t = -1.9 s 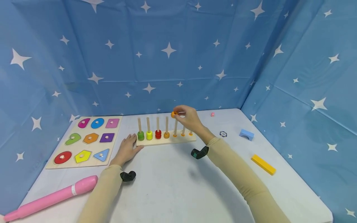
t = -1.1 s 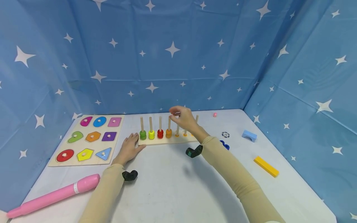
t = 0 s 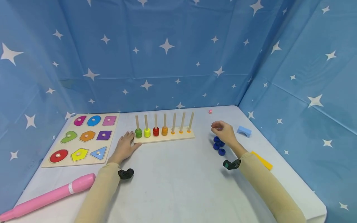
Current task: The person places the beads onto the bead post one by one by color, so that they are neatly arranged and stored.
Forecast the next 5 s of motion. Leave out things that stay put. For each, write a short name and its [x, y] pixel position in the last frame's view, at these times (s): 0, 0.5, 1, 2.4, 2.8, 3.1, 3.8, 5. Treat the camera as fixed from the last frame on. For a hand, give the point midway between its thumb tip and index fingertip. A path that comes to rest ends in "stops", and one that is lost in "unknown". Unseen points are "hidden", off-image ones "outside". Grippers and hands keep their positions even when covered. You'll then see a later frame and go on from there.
blue bead: [216, 139] [216, 139] [215, 138] [174, 119] [173, 132] stops
blue bead: [221, 143] [221, 143] [221, 143] [221, 143] [221, 143] [221, 143] [221, 143] [198, 117]
right hand: [215, 127] [220, 137] [218, 135] [177, 109] [182, 109] [193, 111] [221, 135] [201, 115]

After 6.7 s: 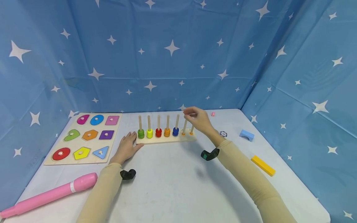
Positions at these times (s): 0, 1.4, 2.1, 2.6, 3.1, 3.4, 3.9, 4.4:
blue bead: hidden [217, 145] [188, 116] [179, 112] [176, 127] stops
right hand: [187, 114] [217, 142] [188, 115] [179, 112] [182, 112] [197, 119] [219, 143] [226, 154]

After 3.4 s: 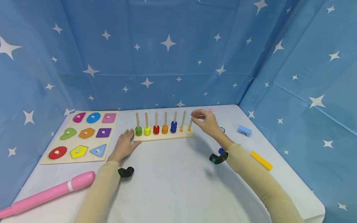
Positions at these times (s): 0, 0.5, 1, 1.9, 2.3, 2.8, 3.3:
blue bead: [221, 151] [221, 151] [222, 151] [181, 112] [177, 110] [175, 118] [175, 121]
right hand: [194, 116] [217, 140] [224, 150] [183, 111] [178, 109] [178, 108] [196, 110]

